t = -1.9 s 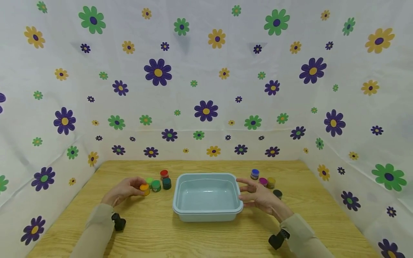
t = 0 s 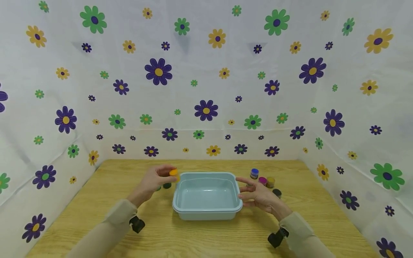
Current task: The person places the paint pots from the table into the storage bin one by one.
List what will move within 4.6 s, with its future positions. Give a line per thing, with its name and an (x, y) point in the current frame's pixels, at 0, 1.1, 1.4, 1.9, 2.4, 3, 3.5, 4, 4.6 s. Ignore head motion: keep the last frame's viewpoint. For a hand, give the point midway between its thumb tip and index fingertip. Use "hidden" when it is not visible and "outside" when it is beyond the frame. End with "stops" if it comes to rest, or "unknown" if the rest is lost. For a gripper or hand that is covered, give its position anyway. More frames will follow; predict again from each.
orange paint pot: (174, 175) (200, 179) (207, 178) (215, 177) (221, 192) (223, 187) (221, 191) stops
left hand: (179, 172) (204, 176) (211, 176) (219, 176) (225, 189) (226, 187) (224, 189) stops

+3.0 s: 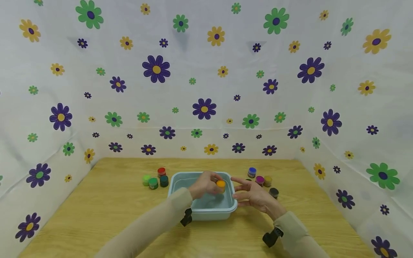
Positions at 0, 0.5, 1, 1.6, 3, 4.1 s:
left hand: (223, 185) (221, 188) (221, 189) (219, 187) (214, 182) (179, 173)

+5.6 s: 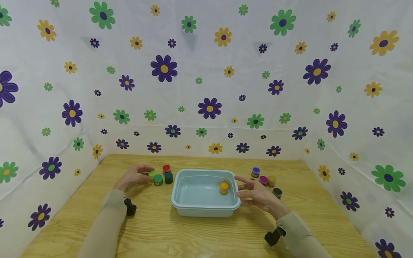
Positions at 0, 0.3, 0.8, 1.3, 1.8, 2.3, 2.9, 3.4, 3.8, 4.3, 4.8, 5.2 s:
lime green paint pot: (152, 176) (152, 176) (151, 176) (149, 174) (150, 168) (159, 165) (172, 169) (185, 173) (194, 177) (204, 182) (211, 187) (216, 191)
left hand: (155, 172) (156, 173) (157, 174) (153, 171) (155, 164) (163, 162) (177, 166) (188, 170) (198, 173) (208, 180) (214, 185) (219, 189)

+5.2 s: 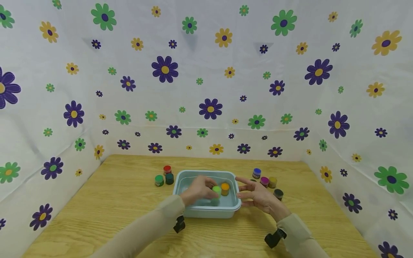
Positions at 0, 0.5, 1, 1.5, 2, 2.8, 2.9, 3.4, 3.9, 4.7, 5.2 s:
lime green paint pot: (216, 192) (218, 196) (218, 197) (222, 197) stops
left hand: (220, 190) (221, 194) (221, 195) (222, 194) (222, 193) (221, 184) (218, 182) (201, 175) (186, 169) (164, 172) (164, 178)

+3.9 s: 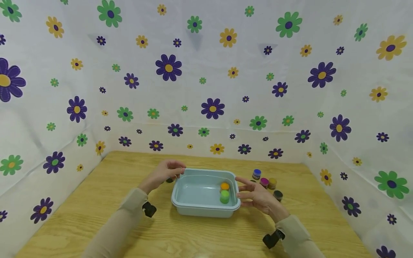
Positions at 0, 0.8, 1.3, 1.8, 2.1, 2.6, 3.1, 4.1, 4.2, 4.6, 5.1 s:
emerald green paint pot: (159, 178) (159, 178) (159, 178) (158, 176) (163, 170) (175, 166) (190, 169) (210, 183) (211, 185) (214, 182) (215, 188)
left hand: (187, 167) (165, 170) (164, 176) (163, 173) (167, 167) (179, 163) (194, 166) (214, 181) (215, 182) (218, 179) (217, 185)

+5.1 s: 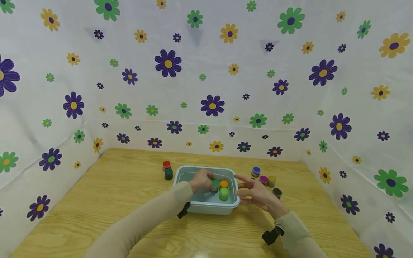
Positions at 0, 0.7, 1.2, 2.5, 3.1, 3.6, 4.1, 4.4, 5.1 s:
left hand: (217, 183) (218, 183) (217, 181) (196, 162) (179, 162) (173, 165) (173, 170) (173, 172) (171, 166)

